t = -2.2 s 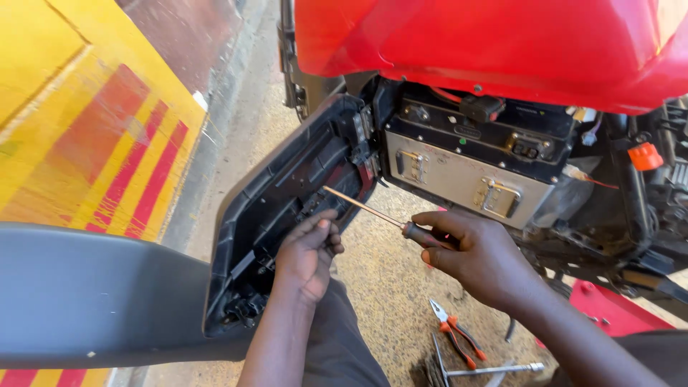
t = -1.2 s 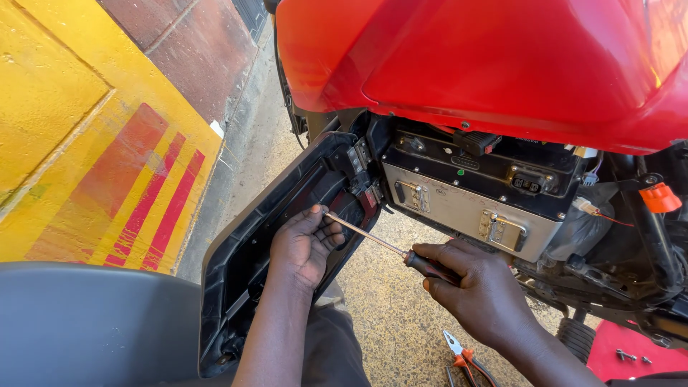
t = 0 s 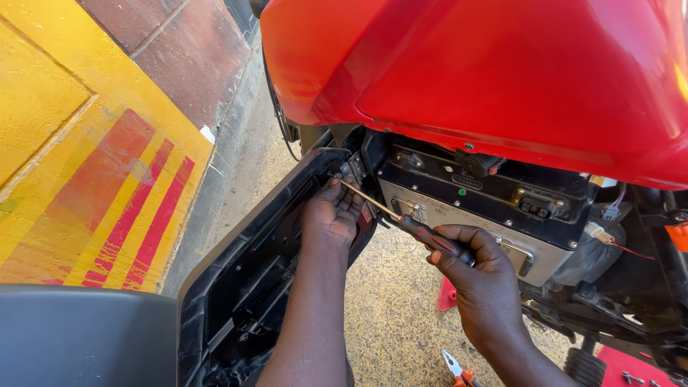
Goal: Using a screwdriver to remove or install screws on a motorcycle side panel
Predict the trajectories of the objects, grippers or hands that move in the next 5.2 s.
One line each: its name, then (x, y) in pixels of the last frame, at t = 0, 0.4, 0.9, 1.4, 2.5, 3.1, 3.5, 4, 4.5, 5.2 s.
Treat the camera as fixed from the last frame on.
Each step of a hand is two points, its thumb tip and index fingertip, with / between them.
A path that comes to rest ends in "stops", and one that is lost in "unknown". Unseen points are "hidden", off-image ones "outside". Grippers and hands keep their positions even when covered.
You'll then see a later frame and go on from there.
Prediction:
black hinged side panel: (269, 269) (269, 269) (269, 269) (269, 269) (269, 269) (269, 269) (269, 269) (281, 264) (307, 258) (310, 259)
left hand: (333, 180)/(335, 180) (333, 181)/(334, 180) (331, 178)/(334, 178) (332, 177)/(335, 175) (387, 211)/(384, 201) (417, 226)/(409, 207) (414, 211)/(395, 227) (295, 172)/(302, 167) (311, 151)/(309, 158) (312, 147)/(309, 161)
right hand: (434, 259)/(440, 236) (433, 256)/(438, 231) (430, 256)/(437, 231) (431, 256)/(438, 231) (438, 257)/(464, 227) (482, 233)/(447, 256) (442, 254)/(457, 242) (423, 268)/(435, 241) (409, 267)/(435, 246) (429, 258)/(436, 234)

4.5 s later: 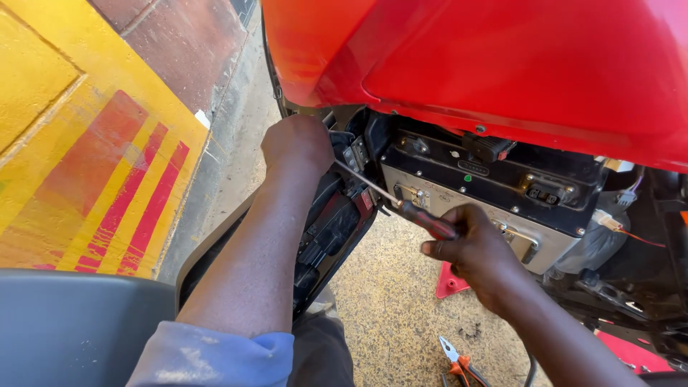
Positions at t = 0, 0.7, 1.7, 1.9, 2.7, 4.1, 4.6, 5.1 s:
left hand: (313, 132)/(310, 140) (314, 128)/(310, 143) (317, 118)/(312, 135) (315, 121)/(312, 140) (314, 121)/(311, 136) (312, 121)/(306, 138) (311, 128)/(307, 139) (313, 119)/(307, 137)
right hand: (413, 249)/(439, 229) (433, 241)/(441, 216) (422, 242)/(433, 212) (418, 222)/(425, 221) (419, 229)/(425, 209) (433, 213)/(423, 214) (428, 215)/(417, 218) (424, 215)/(415, 216)

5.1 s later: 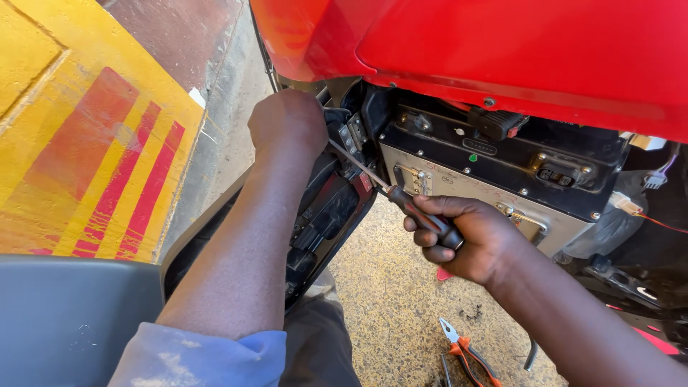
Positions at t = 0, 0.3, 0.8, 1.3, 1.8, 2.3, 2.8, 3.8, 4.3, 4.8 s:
screwdriver with red and black handle: (391, 191) (391, 186) (390, 187) (392, 197) (423, 246) hidden hidden outside outside outside
black hinged side panel: (301, 224) (296, 224) (294, 226) (295, 232) (301, 230) (269, 253) stops
small screw: hidden hidden hidden hidden hidden hidden hidden (340, 368) (309, 384) (306, 374)
left hand: (305, 100)/(300, 120) (306, 118)/(300, 125) (306, 114)/(302, 124) (300, 133)/(298, 129) (314, 130)/(317, 119) (372, 368)/(376, 365) outside (328, 366)/(337, 365) (306, 375)/(322, 377) (287, 373)/(296, 365)
right hand: (421, 201)/(412, 202) (411, 211)/(412, 200) (402, 214)/(407, 189) (407, 231)/(401, 187) (438, 261)/(429, 247) (483, 306)/(488, 309) (481, 312)/(484, 317) outside outside outside

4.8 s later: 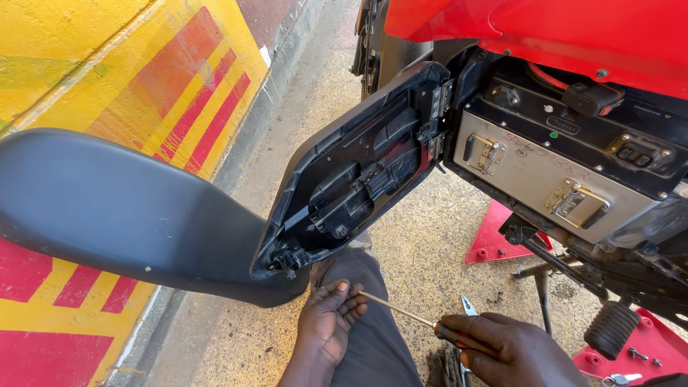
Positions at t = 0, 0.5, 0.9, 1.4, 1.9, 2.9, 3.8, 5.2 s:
screwdriver with red and black handle: (437, 328) (431, 326) (430, 327) (412, 333) (404, 334) (344, 323) (347, 312) (359, 325)
small screw: (356, 291) (350, 287) (348, 289) (335, 290) (328, 289) (290, 268) hidden hidden
left hand: (340, 286)/(348, 283) (340, 286)/(348, 285) (340, 286)/(350, 286) (326, 287)/(335, 287) (319, 286)/(327, 286) (282, 265)/(290, 265) (313, 263)/(297, 256) (291, 285)/(283, 282)
right hand: (474, 361)/(445, 329) (467, 360)/(441, 329) (465, 360)/(438, 331) (434, 360)/(425, 339) (428, 358)/(417, 341) (358, 355)/(355, 332) (357, 338)/(353, 321) (362, 345)/(377, 347)

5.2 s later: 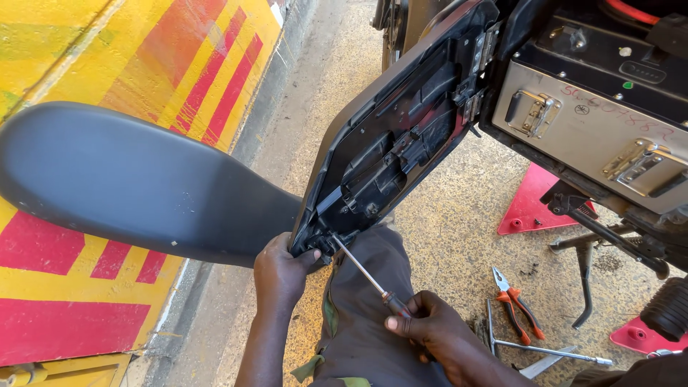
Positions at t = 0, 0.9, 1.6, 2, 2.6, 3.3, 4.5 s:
screwdriver with red and black handle: (387, 297) (415, 296) (448, 307) (453, 300) (449, 306) (444, 312) (443, 310)
black hinged side panel: (391, 135) (402, 140) (416, 143) (425, 145) stops
left hand: (315, 256)/(307, 253) (331, 268)/(319, 271) (355, 285)/(344, 289) stops
right hand: (390, 317)/(406, 320) (418, 323)/(436, 315) (456, 323)/(468, 329) (469, 328)/(481, 315) (459, 316)/(461, 324) (449, 322)/(457, 329) (461, 309)/(450, 330)

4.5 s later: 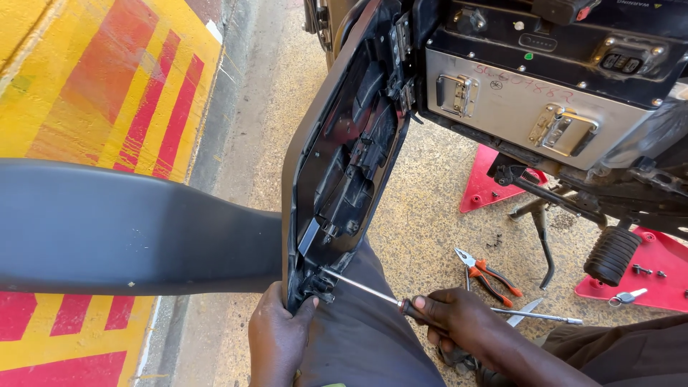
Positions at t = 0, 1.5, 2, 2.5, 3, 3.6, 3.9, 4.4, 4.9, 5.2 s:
screwdriver with red and black handle: (403, 305) (399, 304) (400, 301) (398, 303) (393, 314) (390, 318) (389, 316) (386, 307) (393, 313) (393, 306)
left hand: (312, 303)/(304, 305) (311, 310)/(303, 295) (309, 311)/(298, 293) (309, 309)/(302, 301) (307, 313)/(301, 300) stops
right hand: (418, 301)/(413, 323) (405, 320)/(423, 317) (406, 329)/(426, 313) (405, 331)/(421, 315) (404, 314)/(406, 332) (396, 335)/(383, 311) (394, 322)/(392, 320) (392, 329)/(377, 301) (387, 318)/(401, 323) (391, 331)/(395, 302)

